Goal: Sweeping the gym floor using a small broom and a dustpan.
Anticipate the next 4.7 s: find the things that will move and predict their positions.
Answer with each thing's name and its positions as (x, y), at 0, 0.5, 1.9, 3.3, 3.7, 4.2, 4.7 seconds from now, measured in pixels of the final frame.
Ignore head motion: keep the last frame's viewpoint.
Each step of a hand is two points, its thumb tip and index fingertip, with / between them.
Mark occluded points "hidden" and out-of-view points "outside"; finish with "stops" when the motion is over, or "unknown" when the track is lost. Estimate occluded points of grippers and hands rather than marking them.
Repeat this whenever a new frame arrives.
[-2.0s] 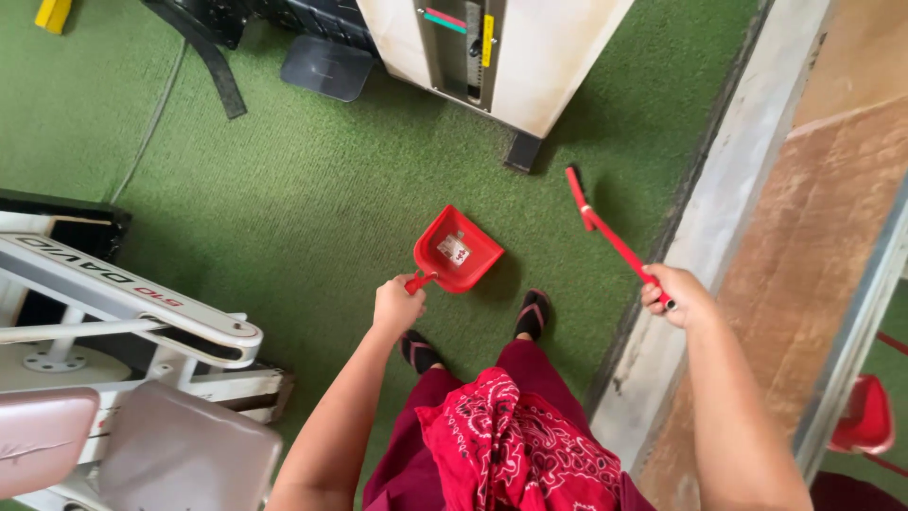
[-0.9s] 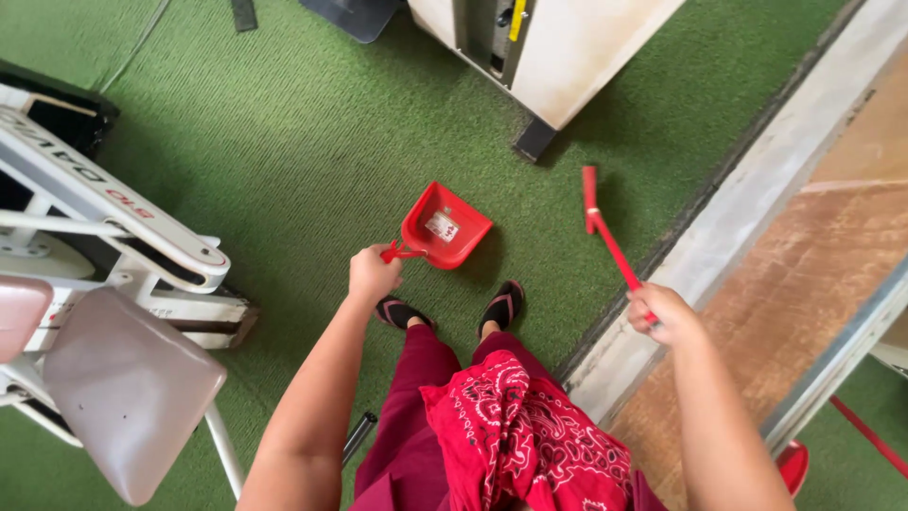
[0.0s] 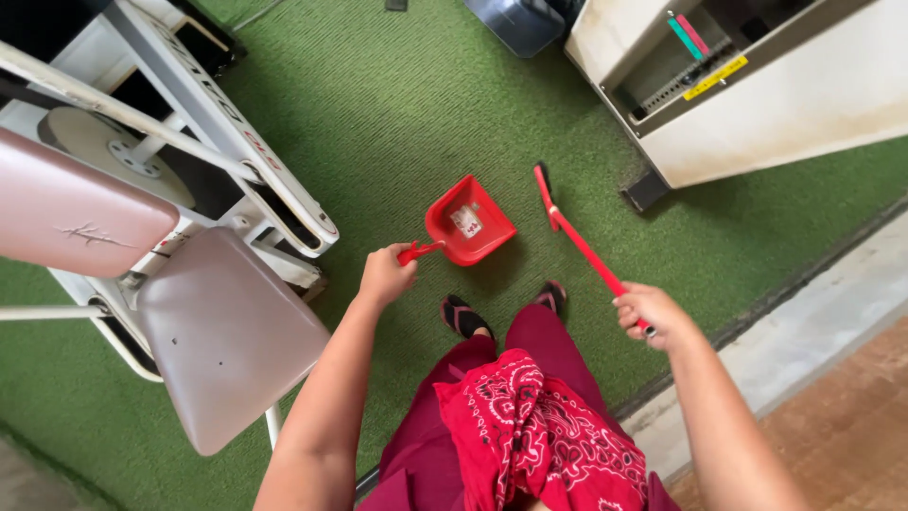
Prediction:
red long-handled dustpan: (467, 224) (396, 202) (359, 186) (310, 125) (319, 134) (317, 148) (319, 158)
small red broom: (579, 243) (541, 151) (421, 161) (357, 112) outside (367, 120) (387, 45)
left hand: (413, 262)/(412, 247) (376, 254)/(369, 244) (349, 235)/(343, 231) (323, 152)/(321, 160) (336, 169)/(329, 178) (333, 169)/(328, 178) (337, 185)/(331, 191)
right hand: (618, 302)/(619, 282) (537, 207)/(540, 203) (491, 171)/(491, 170) (412, 109)/(410, 111) outside (431, 99)/(419, 102) (433, 75)/(440, 74)

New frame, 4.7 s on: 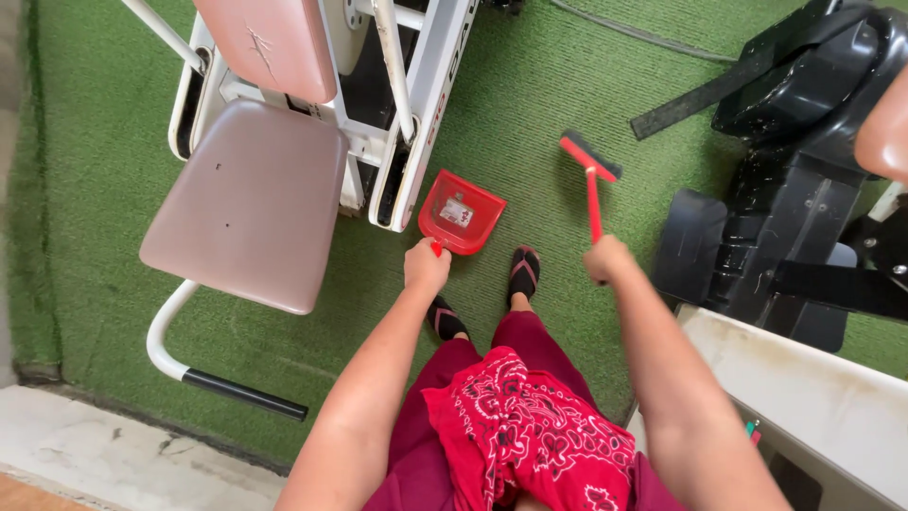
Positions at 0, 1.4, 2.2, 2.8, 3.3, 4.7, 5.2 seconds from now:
red long-handled dustpan: (458, 214) (471, 195) (473, 161) (488, 162) (489, 166) (495, 160) (611, 116)
small red broom: (593, 203) (553, 201) (513, 169) (659, 195) (519, 223) (551, 223) (735, 160)
left hand: (445, 247)/(436, 240) (430, 237)/(426, 226) (444, 211)/(434, 206) (437, 197)/(434, 183) (457, 183)/(456, 174) (451, 158)/(456, 149) (550, 121)/(549, 107)
right hand: (589, 261)/(594, 263) (613, 255)/(599, 244) (529, 240)/(538, 207) (702, 267)/(690, 248) (498, 279)/(510, 265) (558, 294)/(556, 273) (710, 208)/(717, 203)

